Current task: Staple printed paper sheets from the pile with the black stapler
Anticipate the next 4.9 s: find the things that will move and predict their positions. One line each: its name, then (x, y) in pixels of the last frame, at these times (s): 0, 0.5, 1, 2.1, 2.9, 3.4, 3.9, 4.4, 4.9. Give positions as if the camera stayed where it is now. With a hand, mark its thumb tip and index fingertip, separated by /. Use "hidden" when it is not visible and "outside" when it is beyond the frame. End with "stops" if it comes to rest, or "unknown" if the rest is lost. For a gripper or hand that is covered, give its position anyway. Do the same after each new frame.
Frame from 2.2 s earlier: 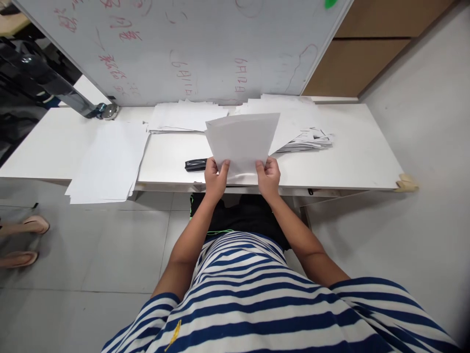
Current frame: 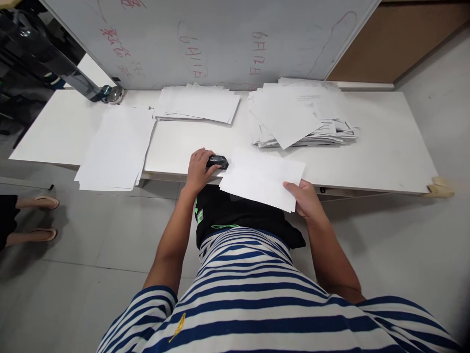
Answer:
set of white paper sheets: (263, 179) (246, 179) (248, 176) (249, 170) (277, 136) (205, 97) (192, 102) stops
left hand: (218, 165)/(216, 156) (220, 167)/(218, 156) (236, 140)/(228, 137) (200, 129)/(209, 130) (225, 170)/(222, 156) (224, 163)/(218, 155) stops
right hand: (281, 183)/(280, 180) (261, 179)/(260, 179) (270, 175)/(269, 174) (272, 169)/(273, 169) (305, 148)/(310, 145) (230, 98)/(230, 99) unknown

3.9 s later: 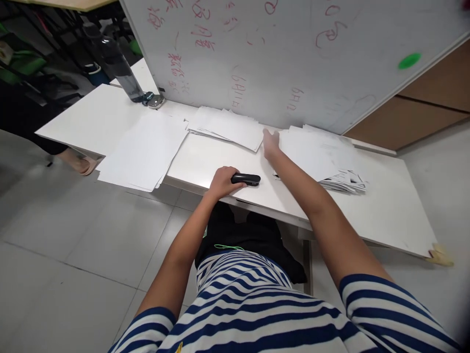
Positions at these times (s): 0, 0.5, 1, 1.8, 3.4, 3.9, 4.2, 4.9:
black stapler: (245, 179) (246, 179) (246, 179) (243, 172) stops
set of white paper sheets: (312, 153) (312, 153) (312, 153) (332, 151) (320, 149) (315, 147) (313, 144) (328, 129)
left hand: (245, 184)/(241, 176) (245, 184)/(241, 177) (245, 184)/(240, 176) (241, 177)/(236, 161) (242, 177)/(237, 162) (242, 177)/(237, 162) (242, 177)/(237, 163) (242, 175)/(235, 159)

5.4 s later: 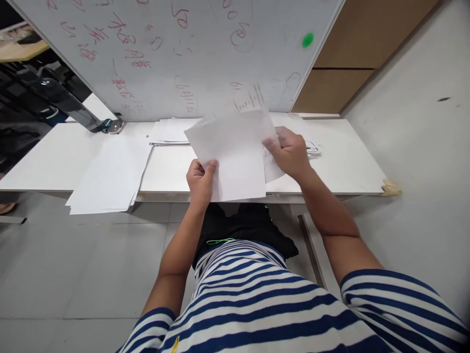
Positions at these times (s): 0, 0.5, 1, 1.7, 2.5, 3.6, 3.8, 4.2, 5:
black stapler: (203, 167) (198, 168) (198, 168) (198, 168) (213, 165) (214, 176) (213, 176) (210, 175) (207, 175)
set of white paper sheets: (235, 152) (232, 150) (239, 157) (237, 164) (256, 165) (241, 184) (241, 183) stops
left hand: (215, 160)/(209, 166) (224, 160)/(219, 153) (232, 160)/(226, 155) (230, 158)/(223, 151) (225, 169)/(214, 155) (213, 171)/(211, 164) (216, 151)/(214, 153) (233, 158)/(226, 152) (235, 157)/(229, 151)
right hand: (264, 139)/(263, 141) (247, 157)/(247, 152) (249, 163)/(246, 161) (248, 167)/(248, 164) (269, 179)/(268, 179) (255, 178)/(254, 173) (258, 172)/(256, 172) (259, 171)/(258, 171) (261, 172)/(259, 175)

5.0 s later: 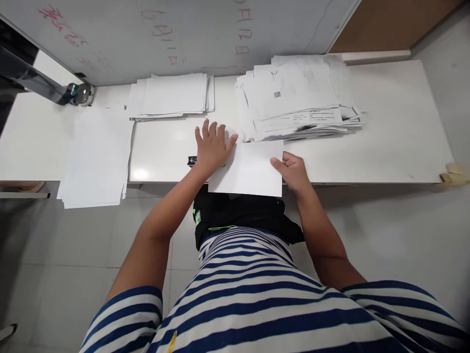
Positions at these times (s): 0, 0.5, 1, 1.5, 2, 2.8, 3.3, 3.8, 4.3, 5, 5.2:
black stapler: (202, 162) (214, 164) (210, 160) (205, 154) (205, 154) (205, 151) (205, 151) (205, 150) (203, 151) (196, 158) (193, 161)
set of white paper sheets: (248, 169) (257, 167) (278, 141) (190, 100) (167, 96) stops
set of white paper sheets: (297, 90) (297, 90) (297, 90) (297, 90) (297, 90) (297, 90) (297, 90) (297, 90) (296, 88) (238, 118) (235, 142)
left hand: (236, 136)/(229, 127) (188, 122)/(203, 120) (212, 165)/(205, 154) (207, 157)/(200, 150) (206, 157)/(200, 151) (204, 155)/(198, 148) (204, 155)/(197, 148) (203, 155)/(196, 147) (204, 154)/(197, 147) (200, 155)/(185, 139) (201, 162)/(203, 153)
right hand: (271, 159)/(269, 161) (281, 154)/(277, 151) (306, 147)/(304, 143) (215, 84)/(218, 94) (196, 102)/(197, 77) (273, 116)/(275, 106) (274, 113)/(275, 107) (277, 114)/(276, 107) (273, 117)/(264, 104) (272, 111)/(262, 75) (301, 110)/(300, 48)

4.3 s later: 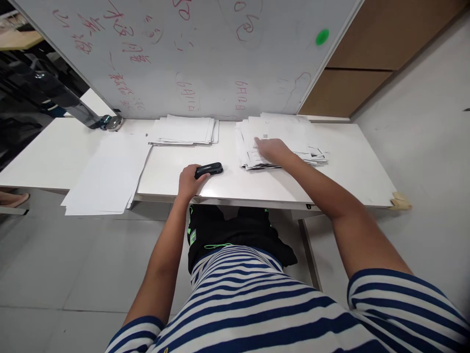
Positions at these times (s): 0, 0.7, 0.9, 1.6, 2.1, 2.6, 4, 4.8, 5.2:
black stapler: (209, 170) (204, 172) (203, 173) (197, 179) (197, 179) (213, 169) (208, 176) stops
set of white paper sheets: (279, 132) (239, 146) (236, 160) (242, 164) (225, 152) (266, 174) (242, 185) stops
left hand: (208, 173)/(202, 168) (207, 172)/(196, 159) (211, 172)/(212, 168) (231, 172)/(232, 170) (232, 175)/(231, 169) (214, 173)/(210, 162) (227, 162)/(225, 159) (232, 164)/(229, 161) (233, 165)/(231, 161)
right hand: (264, 150)/(256, 141) (261, 142)/(255, 122) (276, 140)/(274, 113) (252, 174)/(252, 165) (252, 188)/(270, 170) (283, 189)/(282, 187) (261, 185)/(259, 177) stops

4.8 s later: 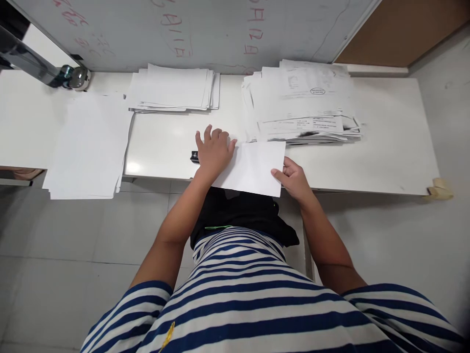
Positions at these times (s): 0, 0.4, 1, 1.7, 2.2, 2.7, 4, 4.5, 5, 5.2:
black stapler: (204, 157) (204, 157) (201, 165) (211, 164) (209, 157) (204, 155) (210, 152) (209, 152) (206, 150) (199, 150)
set of white paper sheets: (250, 167) (251, 167) (252, 185) (302, 157) (206, 124) (147, 97) (162, 96) stops
set of white paper sheets: (305, 92) (305, 92) (305, 92) (305, 92) (305, 92) (305, 92) (305, 92) (293, 94) (284, 87) (275, 101)
left hand: (235, 140)/(231, 135) (236, 141)/(234, 135) (229, 133)/(227, 131) (216, 162)/(211, 147) (216, 156)/(208, 149) (216, 155)/(206, 149) (213, 153)/(205, 147) (213, 153)/(204, 148) (211, 151)/(201, 147) (207, 146)/(194, 135)
right hand: (272, 169)/(268, 158) (272, 169)/(268, 159) (272, 165)/(268, 163) (326, 147)/(322, 147) (260, 108)/(276, 120) (186, 91)/(190, 69) (276, 121)/(284, 107) (285, 112)/(284, 105) (305, 98)/(299, 105) (314, 100)/(306, 112)

